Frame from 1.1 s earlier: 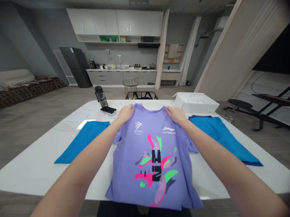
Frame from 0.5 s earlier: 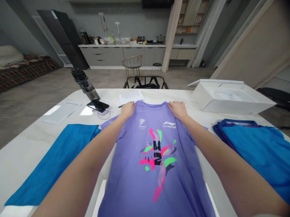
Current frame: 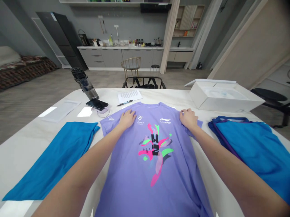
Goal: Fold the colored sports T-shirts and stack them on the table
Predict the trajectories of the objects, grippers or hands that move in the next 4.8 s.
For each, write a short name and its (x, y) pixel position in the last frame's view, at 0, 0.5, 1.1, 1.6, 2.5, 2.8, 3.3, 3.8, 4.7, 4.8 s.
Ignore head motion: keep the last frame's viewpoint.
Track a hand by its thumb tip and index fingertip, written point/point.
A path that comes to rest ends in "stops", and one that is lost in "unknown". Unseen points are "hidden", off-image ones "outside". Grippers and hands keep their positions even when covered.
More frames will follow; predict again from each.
purple printed sports T-shirt: (153, 152) (153, 150) (153, 143) (154, 157) (154, 147) (154, 150) (154, 153) (155, 162) (156, 166) (155, 172)
left hand: (135, 115)/(135, 111) (123, 111)/(123, 112) (143, 132)/(146, 129) outside (138, 184)/(141, 173) (146, 191)/(145, 178) (148, 198)/(148, 190) outside outside outside
right hand: (181, 112)/(182, 112) (190, 113)/(191, 113) (165, 128)/(163, 125) (169, 216)/(168, 213) (183, 193)/(180, 184) (186, 194)/(185, 187) (171, 212)/(172, 205) outside/(179, 207) outside outside

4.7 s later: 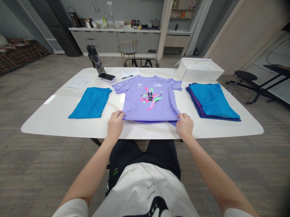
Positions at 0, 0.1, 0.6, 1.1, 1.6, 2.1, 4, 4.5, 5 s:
purple printed sports T-shirt: (150, 99) (149, 99) (150, 102) (150, 104) (150, 105) (150, 105) (152, 101) (149, 103) (147, 105)
left hand: (120, 118)/(125, 115) (115, 116)/(121, 112) (110, 119)/(115, 117) (114, 133)/(118, 134) (133, 122)/(135, 118) (144, 101)/(145, 100) (160, 75)/(161, 75) (147, 70)/(149, 78) (144, 83)/(144, 83)
right hand: (180, 120)/(178, 117) (185, 118)/(182, 116) (197, 121)/(193, 118) (192, 129)/(189, 132) (173, 122)/(172, 122) (169, 100)/(169, 101) (176, 70)/(180, 73) (154, 73)/(152, 74) (154, 78)/(154, 78)

